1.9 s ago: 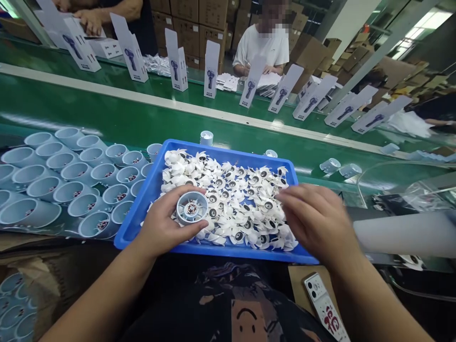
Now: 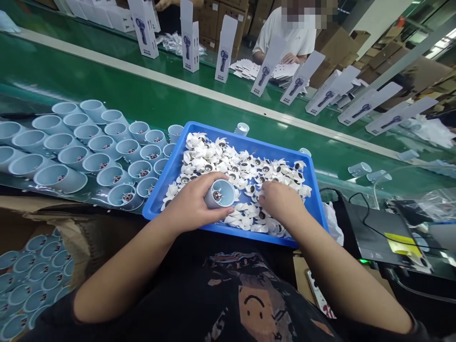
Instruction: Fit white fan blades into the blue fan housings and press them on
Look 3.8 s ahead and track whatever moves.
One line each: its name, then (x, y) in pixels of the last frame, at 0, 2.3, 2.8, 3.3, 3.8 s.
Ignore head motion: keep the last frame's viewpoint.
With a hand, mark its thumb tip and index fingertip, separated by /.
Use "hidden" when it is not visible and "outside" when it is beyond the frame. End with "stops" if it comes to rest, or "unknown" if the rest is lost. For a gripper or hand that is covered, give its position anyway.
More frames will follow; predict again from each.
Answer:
light blue fan housing: (221, 194) (225, 194) (215, 195) (248, 216) (254, 209)
white fan blade: hidden hidden hidden (285, 199) (268, 204)
left hand: (231, 207)/(229, 183) (240, 205)/(223, 182) (226, 204)/(218, 182) (247, 227)/(260, 198) (256, 212)/(268, 197)
right hand: (249, 193)/(257, 196) outside (290, 205)/(294, 203) (297, 200)/(272, 193) (258, 210)/(256, 206)

